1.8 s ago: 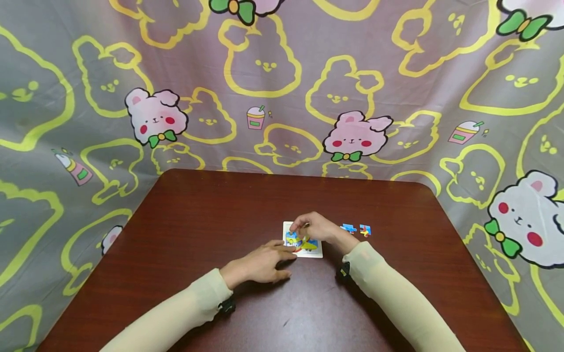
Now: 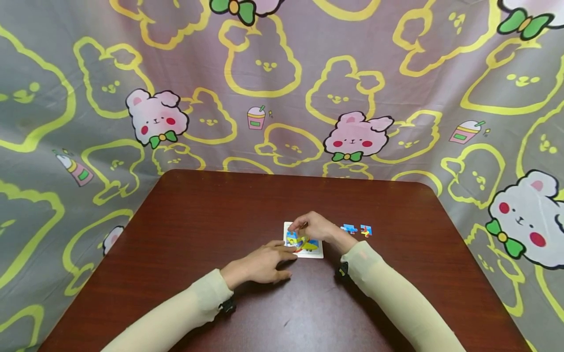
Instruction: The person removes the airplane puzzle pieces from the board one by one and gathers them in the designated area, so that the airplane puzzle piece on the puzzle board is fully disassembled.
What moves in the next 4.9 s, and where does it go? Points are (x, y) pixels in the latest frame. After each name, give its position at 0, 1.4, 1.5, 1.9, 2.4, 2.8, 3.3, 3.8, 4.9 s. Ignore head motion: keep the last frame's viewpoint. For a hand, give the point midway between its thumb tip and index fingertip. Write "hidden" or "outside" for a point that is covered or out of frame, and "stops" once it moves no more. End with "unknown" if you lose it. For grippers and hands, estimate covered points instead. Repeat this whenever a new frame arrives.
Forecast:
blue and yellow edge puzzle piece: (293, 238) (302, 234) (305, 234) (317, 233) (330, 236) (333, 239) stops
right hand: (293, 234) (304, 230) (306, 231) (318, 229) (332, 234) (334, 239) (334, 238) (328, 235) (305, 232)

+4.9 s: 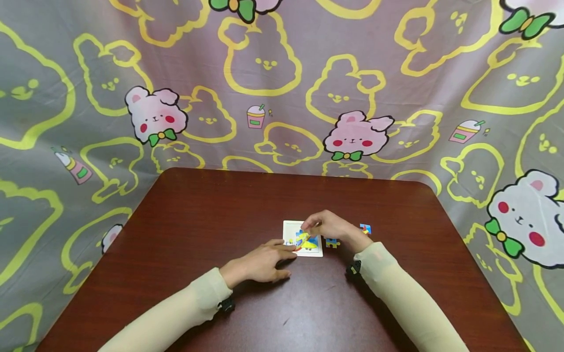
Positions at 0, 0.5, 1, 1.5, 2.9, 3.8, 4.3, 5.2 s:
blue and yellow cross-shaped puzzle piece: (302, 237) (302, 236) (302, 235) (302, 235) (318, 232) (342, 239) (348, 241) (349, 246)
right hand: (304, 232) (304, 233) (303, 232) (301, 231) (320, 226) (345, 233) (350, 236) (344, 233)

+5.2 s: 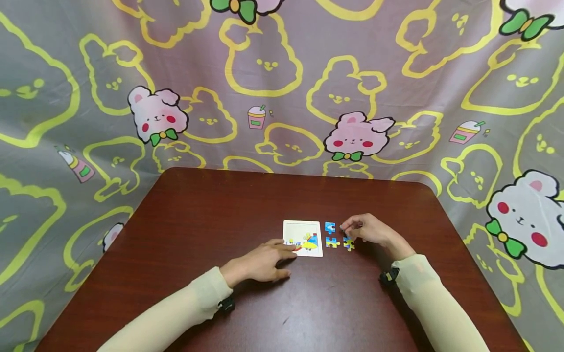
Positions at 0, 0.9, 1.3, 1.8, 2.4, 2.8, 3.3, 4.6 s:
blue puzzle piece with airplane tail: (312, 239) (312, 239) (312, 238) (312, 238) (312, 238) (312, 237) (312, 238) (333, 235)
right hand: (344, 232) (318, 232) (314, 234) (312, 234) (311, 233) (312, 233) (313, 235) (337, 232)

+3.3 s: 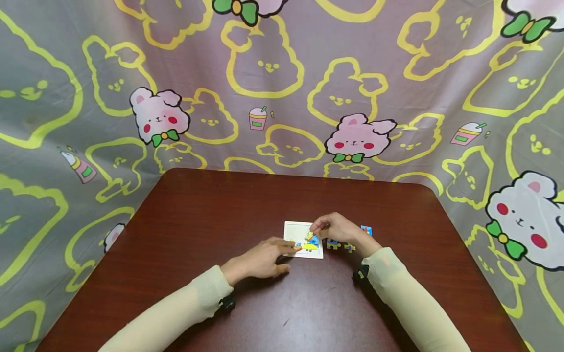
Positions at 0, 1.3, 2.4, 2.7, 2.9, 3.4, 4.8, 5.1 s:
blue puzzle piece with airplane tail: (313, 239) (334, 236) (363, 244) (367, 246) (367, 246) (367, 247) hidden (368, 247)
left hand: (293, 260) (284, 244) (285, 244) unknown
right hand: (313, 236) (337, 233) (366, 240) (370, 242) (371, 242) (368, 240) (314, 239) (304, 240)

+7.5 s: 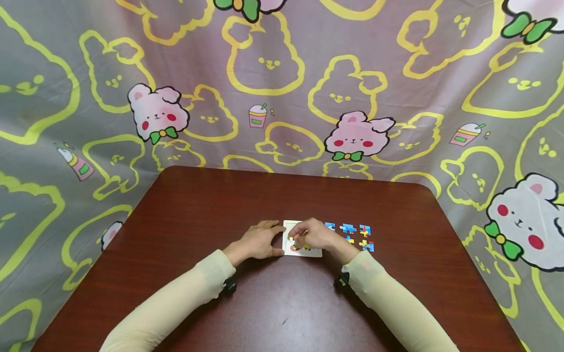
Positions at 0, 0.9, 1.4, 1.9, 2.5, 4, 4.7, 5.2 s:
white corner puzzle piece with red patch: (292, 243) (295, 243) (306, 245) (321, 250) (330, 257) stops
right hand: (293, 242) (296, 240) (308, 240) (323, 245) (333, 253) (315, 242) (306, 244) (304, 245)

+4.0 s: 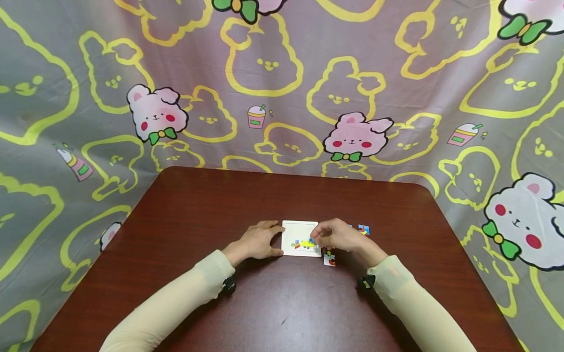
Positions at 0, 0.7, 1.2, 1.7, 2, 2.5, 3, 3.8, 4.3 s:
white and yellow edge puzzle piece: (301, 245) (301, 246) (301, 246) (301, 245) (301, 245) (301, 244) (303, 244) (321, 248) (334, 249)
right hand: (314, 242) (305, 244) (303, 245) (303, 244) (303, 244) (302, 244) (303, 241) (322, 244) (335, 247)

